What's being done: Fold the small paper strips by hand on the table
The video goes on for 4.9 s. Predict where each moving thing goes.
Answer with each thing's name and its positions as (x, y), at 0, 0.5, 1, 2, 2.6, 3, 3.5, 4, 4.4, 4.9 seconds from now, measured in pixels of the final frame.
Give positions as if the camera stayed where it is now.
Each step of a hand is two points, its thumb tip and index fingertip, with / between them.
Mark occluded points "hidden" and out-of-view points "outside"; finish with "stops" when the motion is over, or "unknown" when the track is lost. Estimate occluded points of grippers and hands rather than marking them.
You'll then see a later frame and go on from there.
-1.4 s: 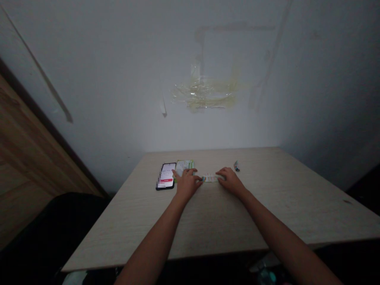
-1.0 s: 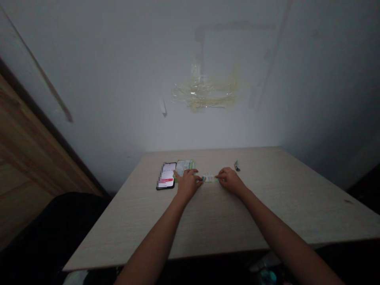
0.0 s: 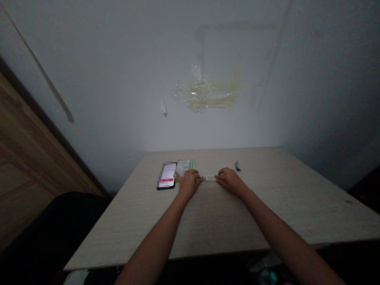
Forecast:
left hand: (202, 178)/(202, 180) (202, 179)/(202, 180) (202, 177)/(201, 178) (203, 176)/(202, 178) (203, 177)/(206, 175) (208, 182)/(209, 181) (210, 183)/(211, 179) stops
right hand: (217, 182)/(214, 178) (216, 178)/(215, 178) (216, 176)/(216, 177) (215, 175)/(217, 176) (213, 177)/(212, 175) (214, 177)/(212, 175) (215, 178)/(213, 176) (214, 179)/(213, 179) (214, 178)/(213, 177) (215, 174)/(214, 173)

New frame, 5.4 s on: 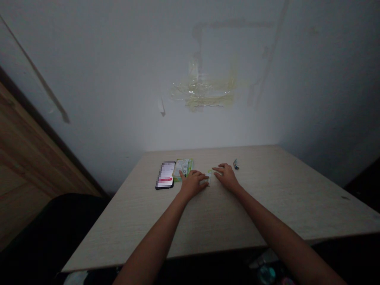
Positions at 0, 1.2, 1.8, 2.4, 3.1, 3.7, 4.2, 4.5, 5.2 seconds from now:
right hand: (215, 172)/(213, 169) (211, 181)/(212, 175) (210, 186)/(212, 175) (210, 184)/(212, 175) (211, 184)/(212, 175) (213, 180)/(211, 177) (213, 178)/(212, 177) (214, 174)/(212, 173) (214, 172)/(212, 170)

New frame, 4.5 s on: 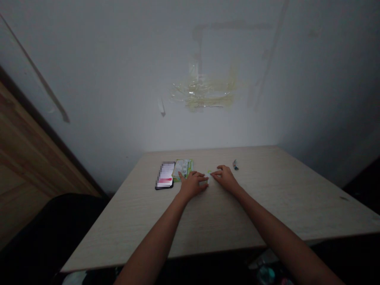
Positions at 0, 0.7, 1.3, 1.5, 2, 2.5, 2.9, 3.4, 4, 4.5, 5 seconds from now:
right hand: (213, 174)/(212, 173) (214, 173)/(211, 171) (212, 176)/(211, 171) (212, 176)/(211, 170) (212, 180)/(211, 171) (211, 186)/(211, 172) (212, 184)/(211, 174) (214, 180)/(212, 179) (214, 174)/(211, 171) (212, 177)/(211, 170) (214, 177)/(213, 173)

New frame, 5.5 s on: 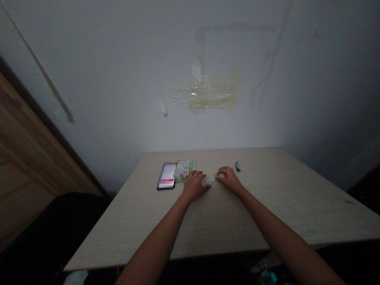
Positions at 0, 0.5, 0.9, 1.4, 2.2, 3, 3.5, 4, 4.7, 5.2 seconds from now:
left hand: (210, 186)/(207, 177) (209, 186)/(208, 176) (207, 182)/(206, 172) (203, 179)/(204, 182) (206, 178)/(206, 181) (209, 179)/(211, 177) stops

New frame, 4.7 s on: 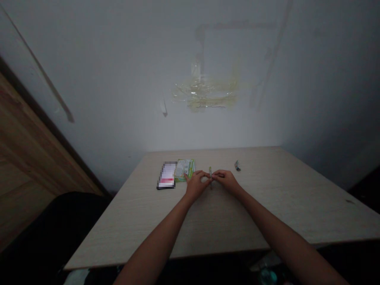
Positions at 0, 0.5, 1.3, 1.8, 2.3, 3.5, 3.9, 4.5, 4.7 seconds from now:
left hand: (211, 179)/(211, 177) (210, 179)/(209, 176) (206, 182)/(207, 175) (202, 183)/(207, 179) (202, 183)/(206, 181) (210, 185)/(206, 180) stops

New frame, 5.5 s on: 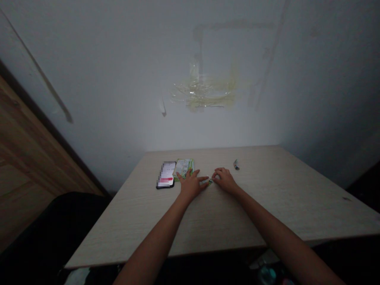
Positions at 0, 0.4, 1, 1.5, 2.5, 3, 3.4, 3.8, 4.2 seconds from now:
left hand: (210, 183)/(208, 178) (210, 182)/(208, 178) (210, 182)/(208, 178) (209, 182)/(207, 176) (205, 178)/(206, 173) stops
right hand: (213, 179)/(213, 177) (213, 179)/(212, 177) (213, 179)/(211, 177) (211, 180)/(211, 179) (211, 184)/(205, 184) (212, 183)/(208, 183) stops

